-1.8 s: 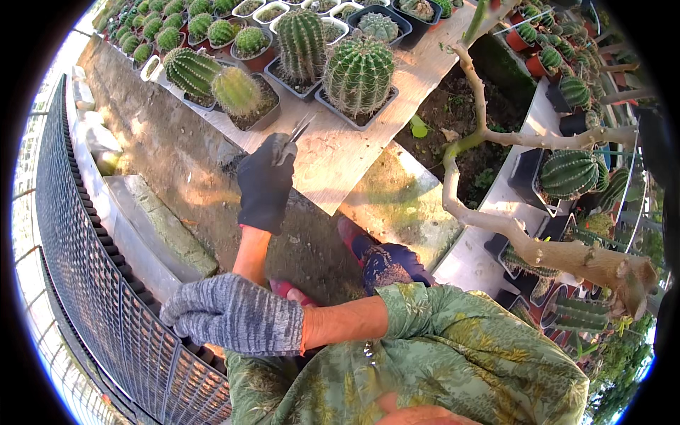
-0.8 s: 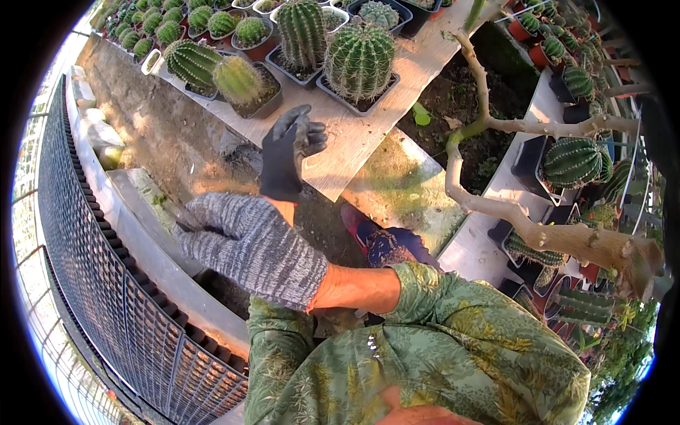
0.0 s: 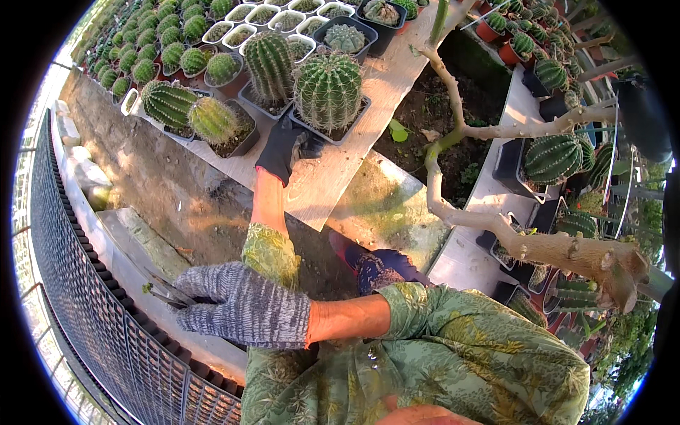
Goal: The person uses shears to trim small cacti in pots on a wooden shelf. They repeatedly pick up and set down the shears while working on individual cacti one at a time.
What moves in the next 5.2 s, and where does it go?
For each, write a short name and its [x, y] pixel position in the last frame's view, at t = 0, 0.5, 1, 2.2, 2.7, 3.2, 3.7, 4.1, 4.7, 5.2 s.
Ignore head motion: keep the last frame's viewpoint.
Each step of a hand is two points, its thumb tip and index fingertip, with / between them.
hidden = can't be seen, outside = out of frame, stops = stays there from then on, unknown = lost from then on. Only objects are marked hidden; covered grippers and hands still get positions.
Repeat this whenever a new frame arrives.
metal tweezer-like shears: [172, 293] [175, 300] [204, 217] [177, 273] [176, 273] [176, 283] [172, 297] [173, 271] [194, 254] [173, 272]
large round green cactus in square pot: [329, 100] [347, 103] stops
small yellowish cactus in square pot: [220, 125] [220, 125] [220, 125] [218, 126] [220, 127] [239, 141] [270, 160] [284, 170] stops
left hand: [303, 127]/[302, 104] [321, 129]/[319, 104] [181, 231]/[171, 200] [225, 152]/[226, 144] [226, 150]/[228, 146] [250, 167]/[246, 163] [281, 189]/[274, 182] [251, 236]/[249, 219] [193, 285]/[197, 268] [162, 278]/[164, 255]
right hand: [185, 319]/[176, 293] [185, 324]/[174, 302] [191, 226]/[187, 217] [178, 297]/[171, 287] [181, 292]/[172, 287] [181, 303]/[174, 294] [183, 319]/[173, 300] [180, 291]/[177, 281] [179, 252]/[171, 243] [195, 260]/[178, 252]

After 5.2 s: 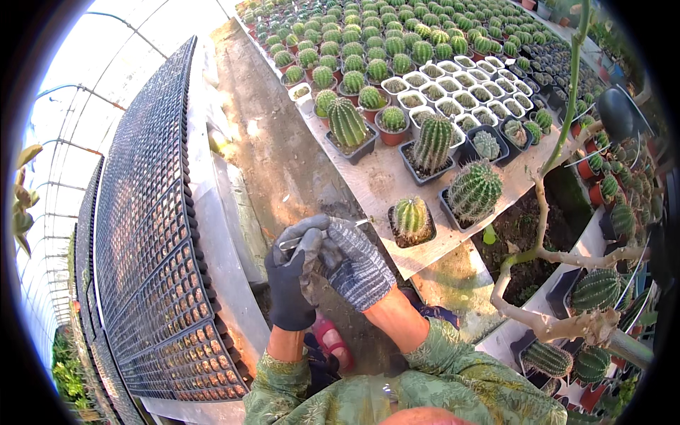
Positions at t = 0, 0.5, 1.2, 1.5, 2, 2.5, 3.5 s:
metal tweezer-like shears: [317, 236] [369, 166] [407, 167] [405, 171] [411, 175] [410, 177] [415, 178]
left hand: [313, 233]/[321, 221] [362, 159]/[366, 154] [407, 164]/[412, 160] [407, 166]/[410, 167] [416, 173]/[417, 172] [408, 172]/[410, 166] [410, 171]/[416, 171]
right hand: [337, 239]/[326, 226] [283, 294]/[276, 288] [259, 312]/[248, 305] [272, 318]/[260, 315] [274, 310]/[262, 310] [276, 313]/[266, 312] [261, 310]/[258, 303]

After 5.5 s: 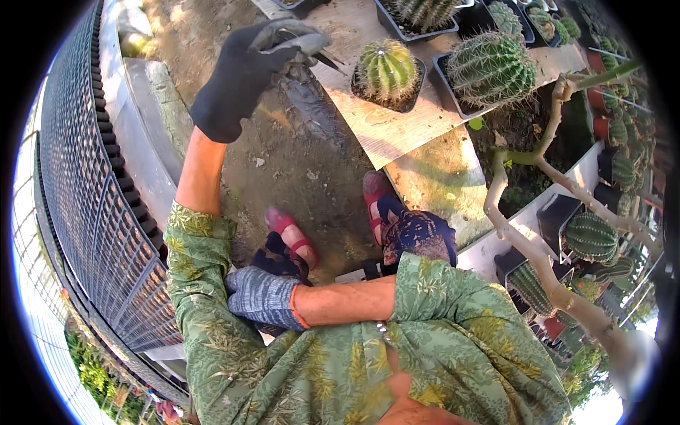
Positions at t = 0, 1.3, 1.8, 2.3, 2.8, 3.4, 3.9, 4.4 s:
metal tweezer-like shears: [311, 50] [319, 70] [332, 73] [323, 92] [329, 87] [323, 87] [318, 88] [241, 111]
left hand: [304, 46]/[316, 33] [311, 69]/[321, 51] [328, 69]/[340, 57] [310, 73]/[325, 72] [316, 80]/[323, 70] [306, 78]/[314, 70] [301, 77]/[311, 70] [248, 130]/[251, 109]
right hand: [231, 303]/[227, 296] [233, 304]/[229, 296] [235, 307]/[238, 303] [231, 305]/[229, 298] [236, 316]/[240, 312] [239, 319]/[243, 314] [238, 322]/[241, 316] [247, 318]/[239, 315]

